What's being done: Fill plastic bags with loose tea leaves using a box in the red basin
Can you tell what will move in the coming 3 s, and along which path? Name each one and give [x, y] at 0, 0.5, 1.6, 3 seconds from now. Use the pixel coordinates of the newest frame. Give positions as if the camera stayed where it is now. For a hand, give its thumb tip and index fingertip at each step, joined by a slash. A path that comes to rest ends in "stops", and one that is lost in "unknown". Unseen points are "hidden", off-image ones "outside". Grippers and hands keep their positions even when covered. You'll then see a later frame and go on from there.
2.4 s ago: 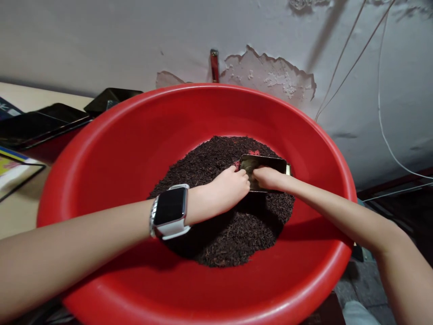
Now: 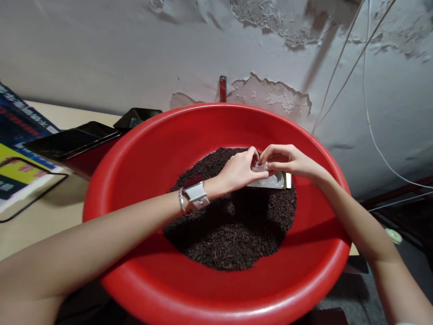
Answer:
rectangular metal tea tin: [267, 181] [261, 176] [265, 176] [259, 166]
clear plastic bag: [261, 169] [257, 164] [265, 173] [260, 160]
left hand: [269, 173]/[261, 164] [246, 156]/[255, 151] [252, 182]/[260, 167] [247, 177]/[252, 156]
right hand: [267, 166]/[264, 165] [266, 169]/[254, 160] [277, 181]/[280, 166] [275, 164]/[274, 163]

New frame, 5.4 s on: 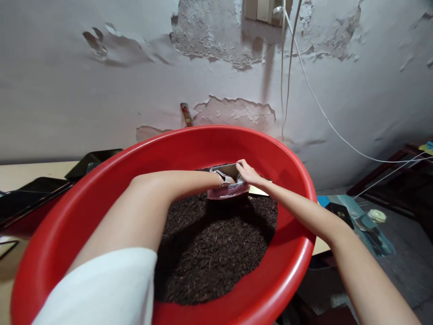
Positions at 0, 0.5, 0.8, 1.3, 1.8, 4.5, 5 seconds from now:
right hand: [237, 164]/[235, 165] [231, 165]/[236, 166] [232, 166]/[235, 165] [251, 154]/[252, 161] [197, 263]/[199, 236] [201, 247]/[205, 238] [199, 252]/[201, 241]

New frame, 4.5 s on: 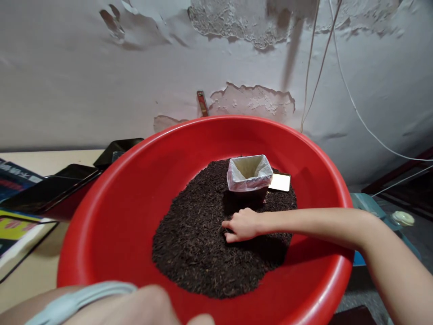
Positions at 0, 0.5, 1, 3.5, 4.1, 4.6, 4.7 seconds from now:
clear plastic bag: [249, 173] [252, 173] [250, 173] hidden [254, 181] stops
right hand: [224, 238]/[225, 229] [223, 243]/[222, 232] [226, 243]/[226, 231] [228, 247]/[229, 235] stops

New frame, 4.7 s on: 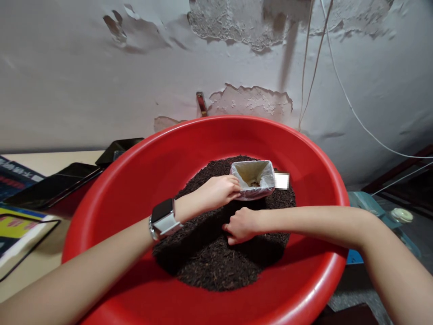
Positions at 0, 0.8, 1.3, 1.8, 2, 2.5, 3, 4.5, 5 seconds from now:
rectangular metal tea tin: [253, 181] [253, 180] [253, 181] [253, 180] [252, 174] [254, 183] [254, 183] [252, 179] [243, 187]
clear plastic bag: [253, 180] [253, 179] [253, 180] [253, 179] [252, 169] [254, 185] [254, 185] [252, 177] [241, 188]
left hand: [240, 194]/[242, 196] [240, 194]/[241, 197] [240, 195]/[242, 196] [240, 195]/[241, 197] [237, 194]/[240, 195] [239, 193]/[242, 194] [239, 193]/[240, 196] [239, 201]/[239, 206] [231, 196]/[231, 201]
right hand: [228, 242]/[229, 231] [228, 242]/[229, 231] [228, 243]/[230, 231] [231, 240]/[234, 229] [234, 206]/[235, 202] [240, 166]/[243, 164] [240, 166]/[244, 164] [241, 200]/[245, 202] [245, 177]/[247, 168]

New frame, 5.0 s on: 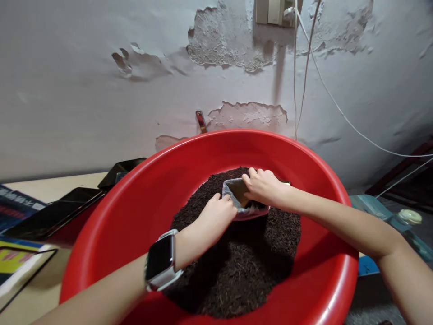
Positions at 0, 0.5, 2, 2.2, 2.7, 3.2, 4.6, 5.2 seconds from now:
rectangular metal tea tin: [246, 200] [252, 203] [258, 203] [252, 212] stops
clear plastic bag: [244, 201] [253, 205] [264, 204] [252, 213] stops
left hand: [233, 210]/[234, 216] [245, 209]/[239, 214] [245, 193]/[249, 193] stops
right hand: [246, 190]/[248, 180] [240, 297]/[232, 270] [223, 244]/[222, 238] [243, 303]/[227, 280] [244, 305]/[223, 271] [239, 290]/[229, 269] [240, 290]/[231, 262] [261, 286]/[230, 268]

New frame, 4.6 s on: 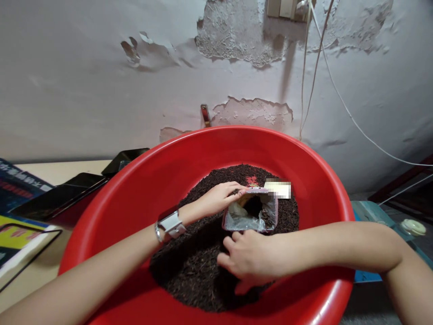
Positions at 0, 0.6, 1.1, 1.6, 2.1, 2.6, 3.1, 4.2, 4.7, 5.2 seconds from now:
rectangular metal tea tin: [250, 210] [250, 211] [251, 210] [257, 204] [251, 213] [250, 215] [251, 209] stops
clear plastic bag: [250, 212] [250, 213] [250, 213] [263, 204] [250, 215] [249, 221] [250, 210] stops
left hand: [246, 193]/[250, 191] [246, 193]/[250, 192] [246, 193]/[250, 191] [246, 193]/[250, 192] [248, 195]/[251, 193] [240, 222]/[249, 192] [236, 195]/[231, 200] [238, 193]/[238, 201] [238, 194]/[239, 201] unknown
right hand: [232, 287]/[225, 258] [254, 284]/[224, 264] [231, 266]/[227, 265] [236, 233]/[232, 222] [223, 288]/[210, 277] [238, 304]/[207, 278] [235, 280]/[222, 263] [233, 311]/[211, 285] [234, 297]/[218, 279] [223, 277]/[227, 267]

